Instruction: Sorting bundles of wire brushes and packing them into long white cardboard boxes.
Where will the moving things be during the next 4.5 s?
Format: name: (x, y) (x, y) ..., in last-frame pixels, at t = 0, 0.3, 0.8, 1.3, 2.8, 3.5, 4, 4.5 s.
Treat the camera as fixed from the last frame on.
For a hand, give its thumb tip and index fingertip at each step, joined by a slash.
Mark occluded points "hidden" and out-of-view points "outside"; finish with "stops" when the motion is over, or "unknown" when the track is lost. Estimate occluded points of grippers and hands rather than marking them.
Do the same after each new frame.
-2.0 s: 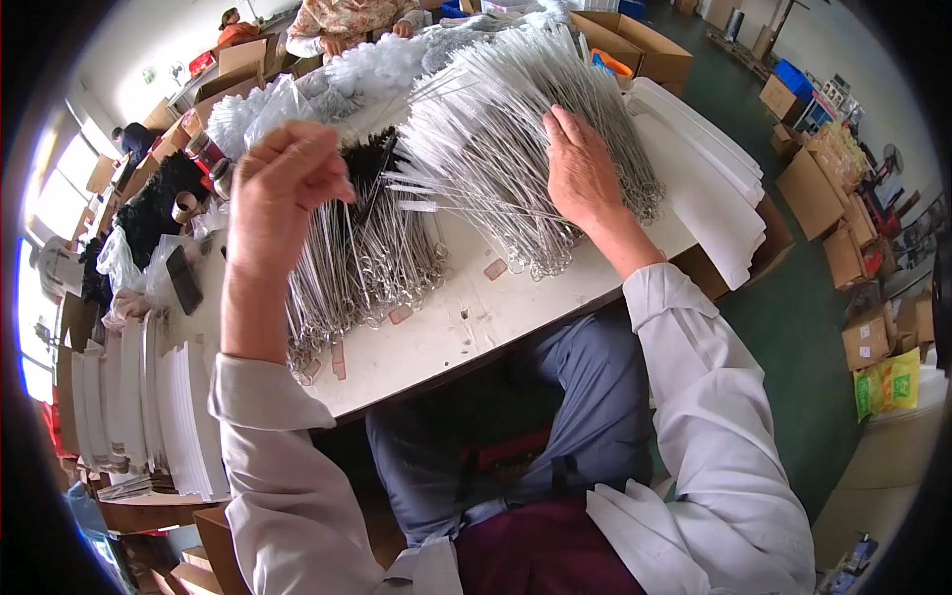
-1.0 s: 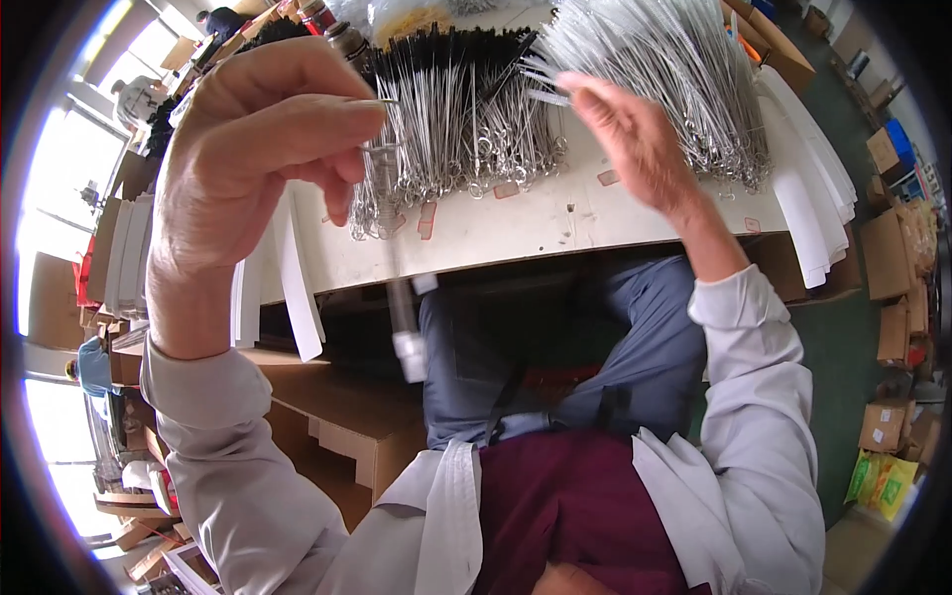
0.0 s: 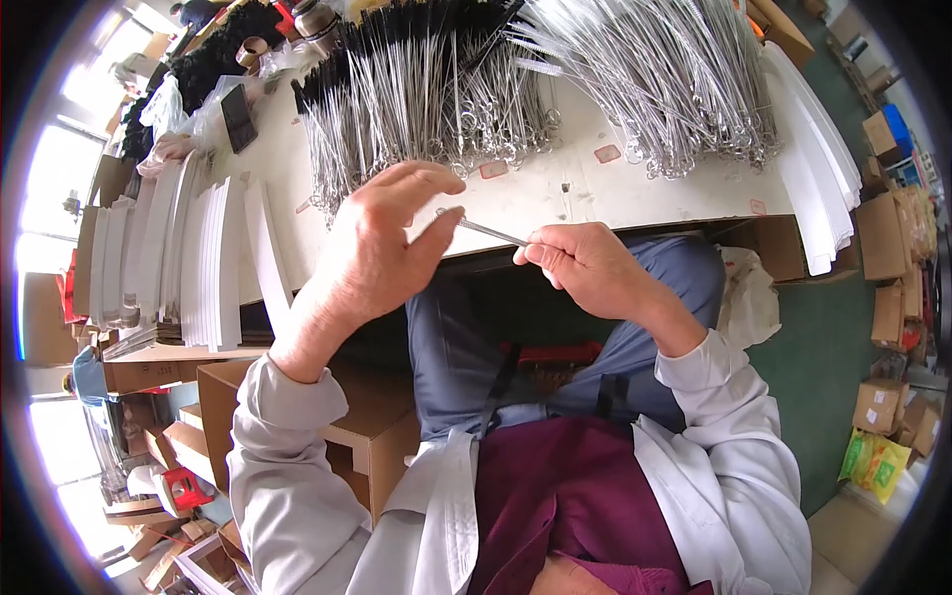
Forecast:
bunch of white-bristled wire brushes: (513, 241) (517, 265) (578, 213) (568, 203) (481, 151) (400, 215) (475, 222) (483, 283)
bunch of black-bristled wire brushes: hidden hidden hidden (421, 78) (343, 222) (342, 285) (310, 292) (468, 326)
left hand: (446, 217)/(455, 189) (464, 268)/(469, 252) (464, 153)/(446, 155) (420, 137)/(417, 147) (252, 324)/(255, 321) (227, 255)/(247, 247) (164, 251)/(194, 261) (556, 462)/(556, 463)
right hand: (531, 251)/(526, 257) (534, 277)/(532, 278) (570, 201)/(557, 219) (557, 186)/(540, 205) (470, 91)/(454, 106) (356, 174)/(348, 208) (454, 187)/(444, 221) (466, 225)/(435, 244)

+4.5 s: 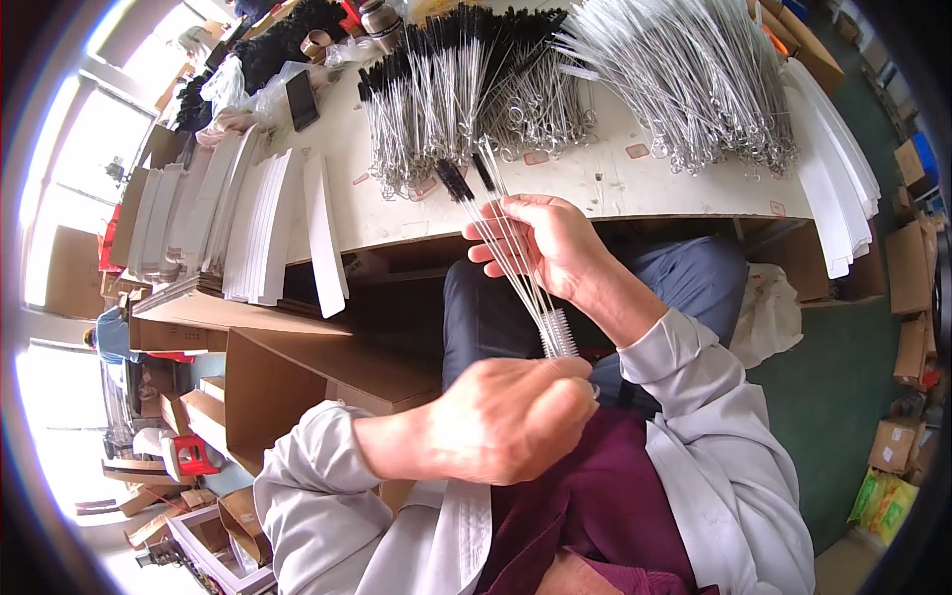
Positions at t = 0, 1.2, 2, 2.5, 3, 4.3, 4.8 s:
bunch of white-bristled wire brushes: (521, 250) (535, 269) (492, 312) (501, 309) (521, 296) (573, 291) (564, 289)
bunch of black-bristled wire brushes: (506, 260) (501, 242) (477, 299) (486, 297) (500, 288) hidden hidden
long white cardboard box: (323, 235) (321, 233) (327, 222) (344, 227) (371, 237) (462, 265) (495, 320)
left hand: (575, 405)/(575, 398) (337, 267)/(315, 271) (370, 232)/(389, 211) (392, 248)/(413, 227) (406, 244)/(431, 230) (534, 357)/(533, 315) (511, 332)/(512, 287)
right hand: (509, 196)/(481, 211) (515, 244)/(506, 262) (499, 314)/(497, 322) (506, 308)/(505, 320) (520, 289)/(530, 315) (549, 260)/(577, 280) (575, 260)/(578, 269)

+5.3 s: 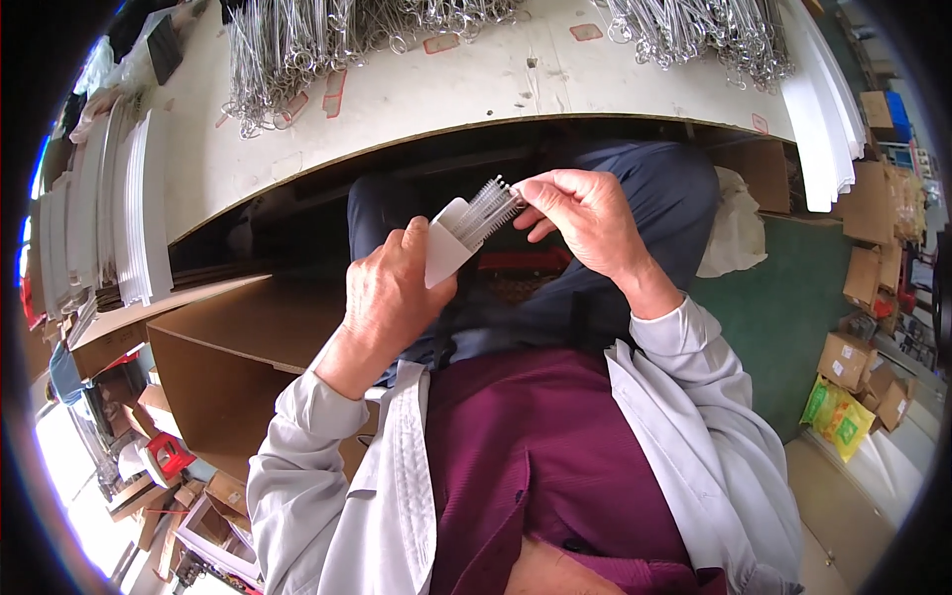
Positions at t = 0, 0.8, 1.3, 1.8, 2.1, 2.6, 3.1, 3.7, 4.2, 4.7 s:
long white cardboard box: (440, 253) (458, 256) (456, 251) (460, 259) (463, 263) (475, 265) (475, 272) (453, 261) (300, 271) (145, 192)
left hand: (441, 272)/(423, 220) (470, 274)/(444, 232) (476, 275)/(448, 208) (484, 275)/(458, 220) (484, 273)/(453, 225) (491, 280)/(462, 234) (491, 284)/(464, 236) (470, 271)/(447, 234) (303, 288)/(291, 268) (157, 192)/(139, 188)
right hand: (526, 190)/(512, 194) (472, 238)/(476, 224) (494, 244)/(479, 238) (485, 249)/(486, 236) (472, 250)/(477, 242) (486, 242)/(490, 250) (486, 251)/(488, 247) (463, 268)/(452, 230) (456, 166)/(451, 142) (449, 113)/(447, 108)

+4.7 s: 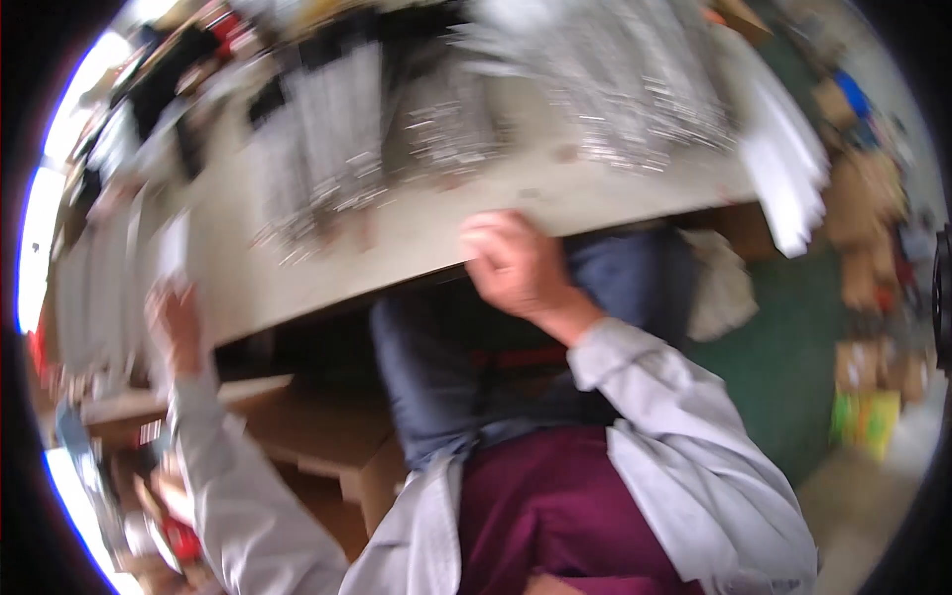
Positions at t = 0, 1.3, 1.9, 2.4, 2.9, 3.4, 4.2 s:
long white cardboard box: hidden (774, 175) (783, 145) (803, 145) (526, 231) (482, 272) (434, 308)
left hand: (188, 285)/(169, 277) (399, 274)/(396, 249) (452, 273)/(460, 246) (528, 276)/(551, 237) (562, 291)/(589, 208) (489, 293)/(487, 227) (489, 306)/(493, 250)
right hand: (475, 243)/(474, 240) (778, 218)/(796, 193) (780, 210)/(813, 192) (805, 150)/(805, 140) (607, 283)/(610, 229) (590, 266)/(604, 227) (548, 280)/(542, 273)

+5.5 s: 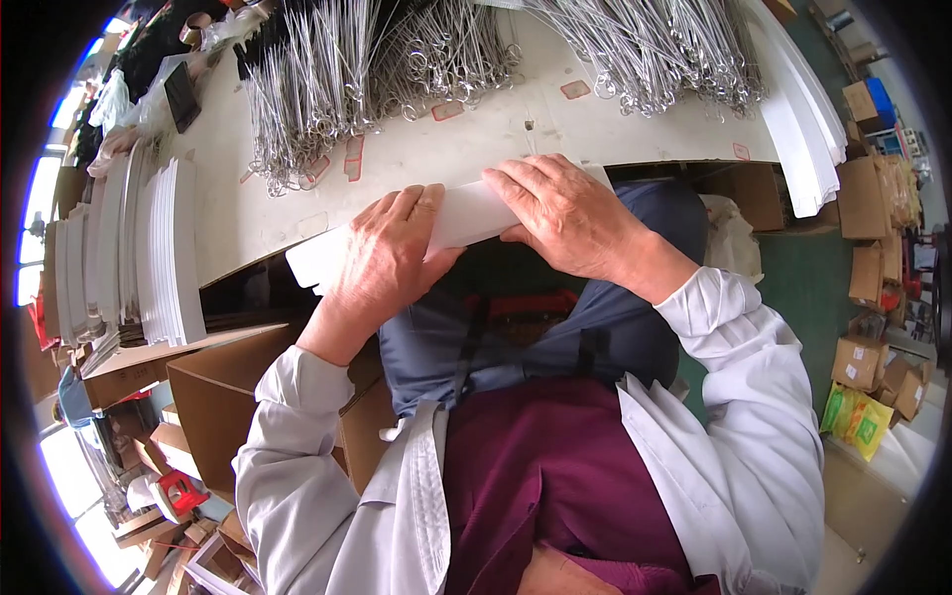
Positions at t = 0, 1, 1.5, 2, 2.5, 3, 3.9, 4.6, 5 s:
long white cardboard box: (451, 217) (447, 171) (453, 193) (462, 235) (482, 264) (486, 276) (491, 299) (490, 304) (483, 299)
left hand: (452, 252)/(437, 187) (449, 207)/(425, 146) (359, 244)/(342, 195) (465, 269)/(441, 215) (494, 294)/(473, 225) (506, 294)/(484, 242) (509, 308)/(481, 265) (506, 313)/(478, 271) (500, 308)/(472, 267)
right hand: (510, 223)/(496, 169) (478, 204)/(470, 138) (560, 179)/(557, 135) (524, 229)/(534, 181) (504, 256)/(498, 261) (500, 263)/(499, 242) (496, 280)/(501, 280) (499, 285)/(500, 285) (490, 307)/(485, 267)

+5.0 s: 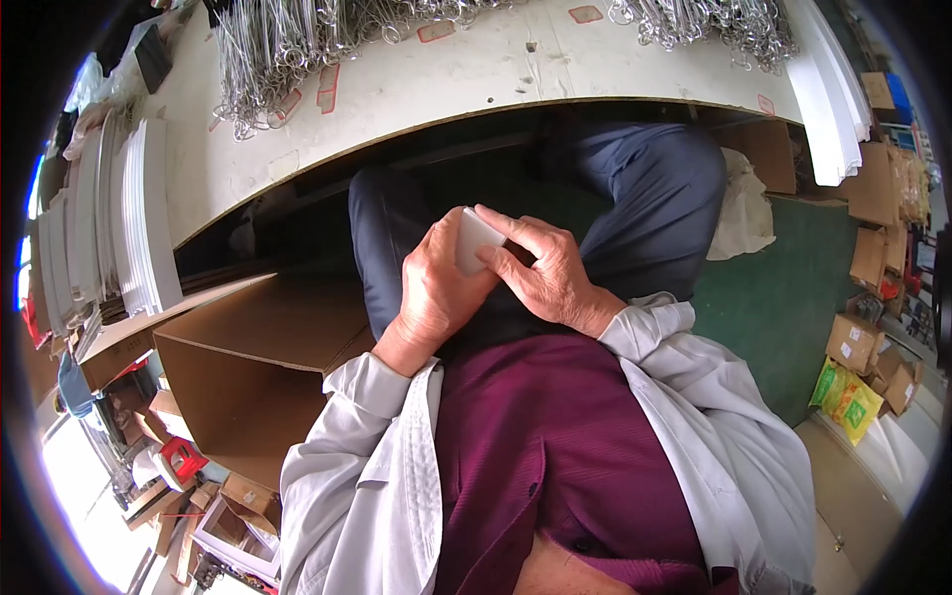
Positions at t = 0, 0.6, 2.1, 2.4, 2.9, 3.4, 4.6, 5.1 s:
long white cardboard box: (476, 242) (386, 232) (174, 156) stops
bunch of black-bristled wire brushes: hidden hidden hidden hidden outside outside (619, 49) (790, 56)
left hand: (495, 252)/(465, 206) (399, 273)/(357, 229) (359, 34)/(347, 34) (356, 31)/(345, 37) outside unknown
right hand: (484, 251)/(479, 207) (486, 154)/(487, 132) (507, 74)/(511, 64) (505, 75)/(508, 67) (333, 45)/outside (329, 35)/outside (642, 21)/(586, 11) (771, 34)/(762, 43)

